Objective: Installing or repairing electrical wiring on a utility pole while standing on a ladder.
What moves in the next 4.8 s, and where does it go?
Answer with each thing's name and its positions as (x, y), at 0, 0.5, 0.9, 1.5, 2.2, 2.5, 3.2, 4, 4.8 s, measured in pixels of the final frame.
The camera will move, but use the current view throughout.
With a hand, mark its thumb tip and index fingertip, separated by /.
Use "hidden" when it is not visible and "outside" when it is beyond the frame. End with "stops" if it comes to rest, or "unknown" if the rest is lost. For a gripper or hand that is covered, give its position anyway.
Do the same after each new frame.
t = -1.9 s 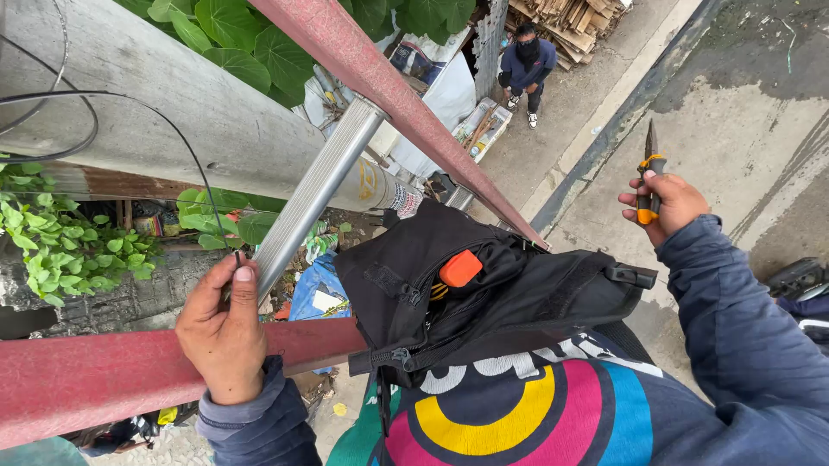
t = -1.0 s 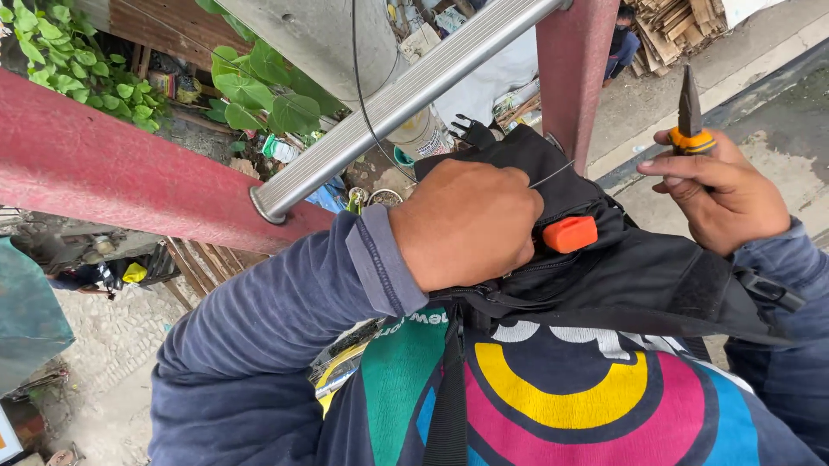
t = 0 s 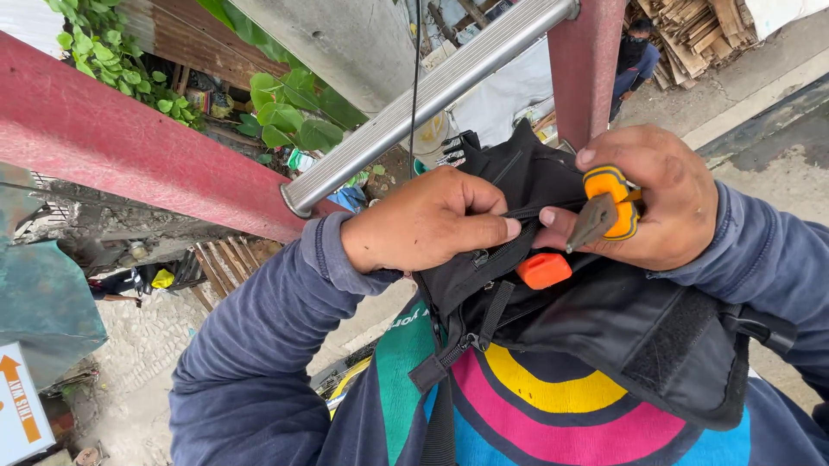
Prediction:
orange-and-black needle-nose pliers: (607, 205) (503, 266) (530, 272) (612, 289) (549, 328) (640, 287) (577, 237) hidden (740, 233)
thin black cable: (414, 91) (428, 81) (477, 52) (343, 102) (386, 92) (355, 76) (305, 97) (219, 131) (215, 160)
left hand: (513, 240)/(479, 247) (455, 206)/(440, 215) (532, 179)/(500, 177) (541, 270)/(482, 209) (546, 216)/(517, 193) (557, 151)/(492, 152) (517, 219)/(431, 214) (417, 215)/(349, 225) (401, 230)/(357, 228)
right hand: (545, 232)/(557, 202) (542, 285)/(557, 268) (552, 310)/(541, 279) (644, 311)/(581, 315) (590, 363)/(554, 367) (651, 345)/(601, 340) (579, 274)/(569, 217) (621, 329)/(510, 296) (742, 275)/(698, 207)

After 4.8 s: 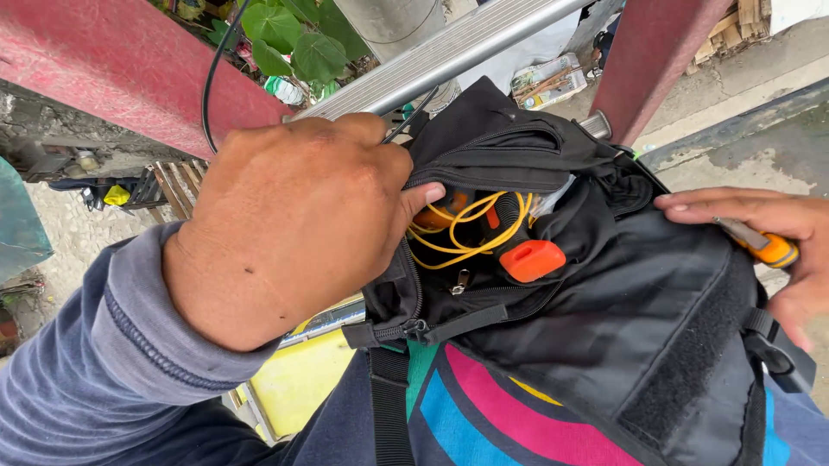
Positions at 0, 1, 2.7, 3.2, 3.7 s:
orange-and-black needle-nose pliers: (767, 246) (821, 354) (685, 354) (661, 304) (672, 321)
thin black cable: (211, 75) (390, 92) hidden hidden hidden
left hand: (437, 201)/(382, 191) (495, 202)/(490, 182) (424, 125)/(420, 107) (307, 133)/(302, 119) (375, 125)/(370, 115)
right hand: (761, 290)/(727, 213) (811, 428)/(757, 376) (671, 408)/(611, 348) (658, 361)/(590, 307) (653, 381)/(609, 308)

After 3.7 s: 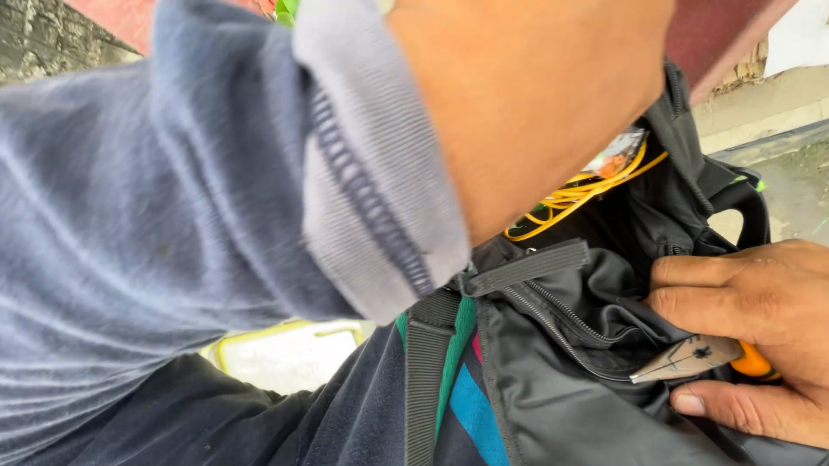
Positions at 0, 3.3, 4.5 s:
orange-and-black needle-nose pliers: (725, 353) outside outside
left hand: (502, 73)/(498, 61) (451, 10)/outside (388, 12)/outside
right hand: (692, 409)/(655, 327) outside (535, 41)/outside

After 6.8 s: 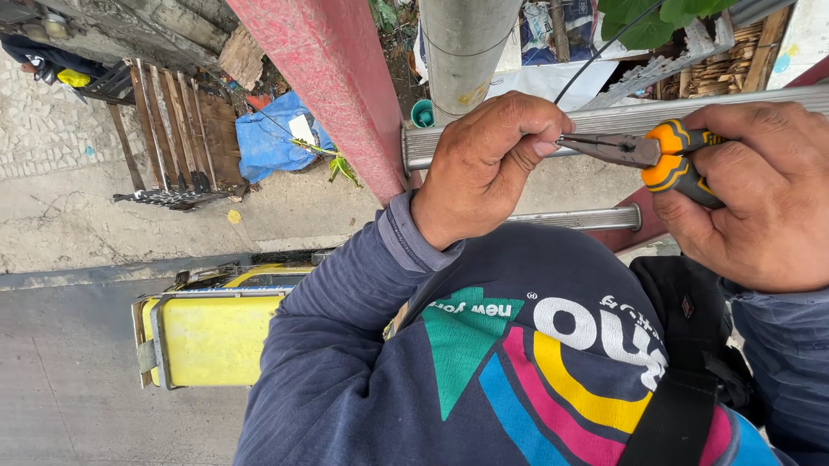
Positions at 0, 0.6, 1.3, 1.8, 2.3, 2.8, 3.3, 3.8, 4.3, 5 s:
orange-and-black needle-nose pliers: (663, 154) (673, 160) (629, 145) (618, 153) (628, 157) (646, 157) (671, 161) (671, 174) (672, 174) (660, 155)
thin black cable: (587, 65) (574, 61) (544, 49) (552, 49) (508, 43) (491, 46) (476, 57) (483, 61) (488, 59) (502, 60)
left hand: (549, 140)/(552, 130) (557, 147)/(557, 143) (553, 144)/(555, 126) (550, 154)/(560, 133) (565, 160)/(567, 133) (560, 162)/(557, 104) (571, 168)/(569, 118) (578, 169)/(574, 121) (583, 173)/(573, 123) (586, 165)/(568, 102)
right hand: (666, 193)/(696, 171) (672, 205)/(696, 169) (625, 174)/(658, 160) (623, 173)/(656, 156) (646, 186)/(673, 162) (667, 183)/(683, 152) (687, 188)/(706, 155) (681, 208)/(704, 186) (669, 200)/(699, 183) (645, 175)/(674, 119)

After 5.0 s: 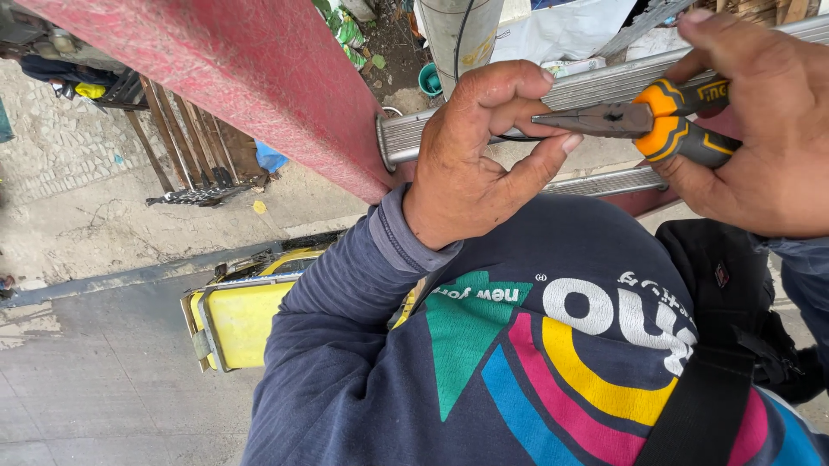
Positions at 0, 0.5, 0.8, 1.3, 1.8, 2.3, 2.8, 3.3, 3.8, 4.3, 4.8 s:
orange-and-black needle-nose pliers: (661, 120) (659, 85) (654, 105) (637, 124) (633, 126) (634, 120) (668, 101) (666, 51) (646, 49) (640, 72) (639, 86)
thin black cable: (459, 39) (465, 13) (476, 28) (508, 18) (502, 9) (497, 17) (487, 18) (480, 29) (469, 36) (484, 41) (482, 40)
left hand: (572, 145)/(538, 78) (566, 126)/(531, 53) (562, 158)/(573, 112) (561, 162)/(561, 118) (561, 165)/(567, 121) (564, 162)/(568, 121) (543, 125)/(544, 100) (539, 127)/(534, 110) (542, 122)/(528, 113) (539, 127)/(526, 125) (533, 134)/(533, 132)
right hand: (647, 144)/(673, 77) (657, 124)/(660, 78) (672, 87)/(689, 25) (668, 142)/(704, 107) (669, 111)/(698, 115) (647, 117)/(665, 54) (668, 160)/(657, 62) (590, 129)/(582, 105) (564, 130)/(568, 111) (553, 142)/(560, 124) (549, 150)/(555, 128)

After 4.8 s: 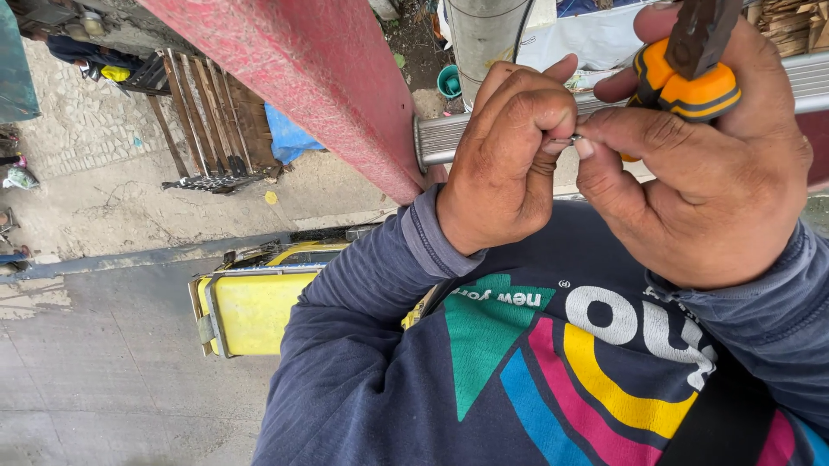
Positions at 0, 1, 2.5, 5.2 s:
orange-and-black needle-nose pliers: (684, 80) (647, 60) (652, 69) hidden
thin black cable: (522, 28) (518, 46) (598, 40) (513, 43)
left hand: (565, 128)/(568, 124) (557, 154)/(582, 138) (580, 134)/(611, 111) (613, 154)/(582, 126)
right hand: (583, 143)/(592, 121) (586, 147)/(585, 133) (639, 119)/(623, 119) unknown

